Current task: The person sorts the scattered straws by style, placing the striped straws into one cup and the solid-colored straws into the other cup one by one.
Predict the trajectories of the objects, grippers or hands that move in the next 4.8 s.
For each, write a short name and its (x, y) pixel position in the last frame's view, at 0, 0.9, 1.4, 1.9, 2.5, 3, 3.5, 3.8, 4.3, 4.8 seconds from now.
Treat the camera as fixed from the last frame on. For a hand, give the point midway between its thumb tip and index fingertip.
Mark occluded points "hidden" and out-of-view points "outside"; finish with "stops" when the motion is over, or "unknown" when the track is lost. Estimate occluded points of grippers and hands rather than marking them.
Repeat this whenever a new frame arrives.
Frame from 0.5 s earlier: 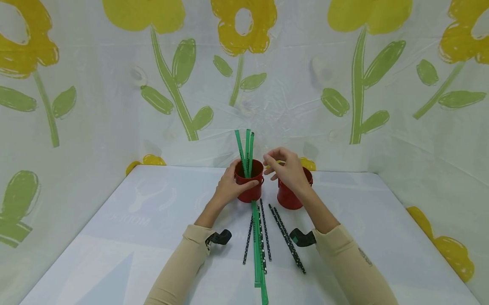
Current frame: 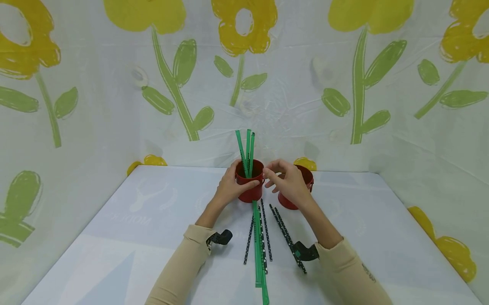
green wrapped straw: (257, 244) (257, 244) (257, 244) (257, 244) (259, 245) (260, 245) (262, 245) (264, 245) stops
right hand: (263, 171) (254, 198) (251, 212) (251, 218) (253, 219) (254, 220) (254, 220) (255, 220) stops

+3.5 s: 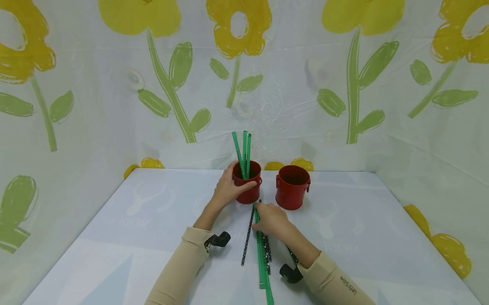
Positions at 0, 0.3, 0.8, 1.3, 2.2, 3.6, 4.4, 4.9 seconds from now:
green wrapped straw: (260, 246) (262, 245) (264, 246) (265, 246) (269, 237) (271, 218) (268, 194) (268, 175)
right hand: (252, 221) (253, 221) (253, 224) (254, 224) (257, 213) (264, 195) (267, 181) (269, 173)

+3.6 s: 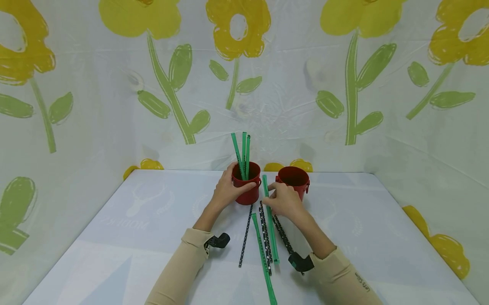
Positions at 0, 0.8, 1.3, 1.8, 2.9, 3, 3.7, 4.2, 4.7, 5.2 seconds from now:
green wrapped straw: (270, 219) (268, 195) (267, 176) (272, 161) (258, 148) (257, 150) (260, 158) stops
right hand: (264, 196) (266, 182) (268, 174) (274, 156) (259, 142) (257, 144) (257, 158) (257, 164) (257, 173) (255, 185)

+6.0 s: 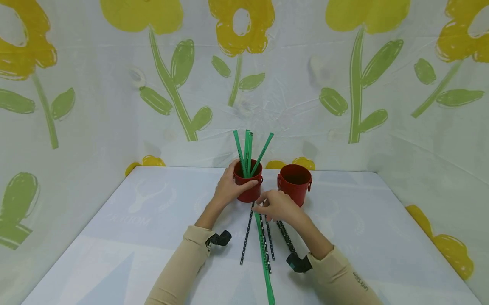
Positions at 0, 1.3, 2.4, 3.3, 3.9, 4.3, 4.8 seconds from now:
green wrapped straw: (264, 258) (265, 258) (272, 254) (270, 239) (263, 216) (262, 201) (266, 188)
right hand: (253, 210) (256, 231) (256, 229) (258, 215) (259, 194) (264, 182) (270, 172)

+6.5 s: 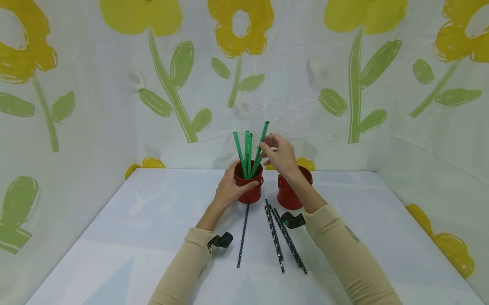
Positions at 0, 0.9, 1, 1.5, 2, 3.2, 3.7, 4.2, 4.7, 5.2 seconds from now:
left hand: (248, 170) (247, 170) (248, 170) (248, 170) (248, 171) (239, 180) (243, 207) (247, 218) (245, 225) (244, 228)
right hand: (260, 142) (261, 149) (262, 151) (267, 167) (269, 171) (287, 171) stops

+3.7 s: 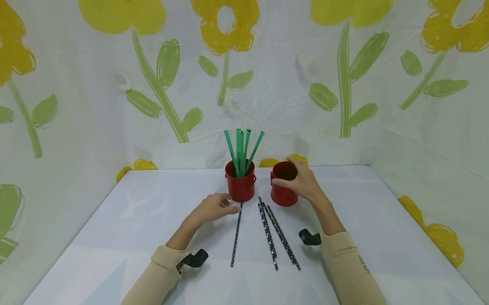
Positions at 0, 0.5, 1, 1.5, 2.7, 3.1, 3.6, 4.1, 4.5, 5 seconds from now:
black patterned straw: (237, 235) (237, 235) (233, 233) (228, 234) (237, 211) (239, 207) (241, 204) (243, 199) (255, 184) (266, 155)
left hand: (235, 206) (240, 217) (238, 225) (236, 227) (243, 203) (244, 199) (244, 197) (246, 195) (256, 182) (265, 151)

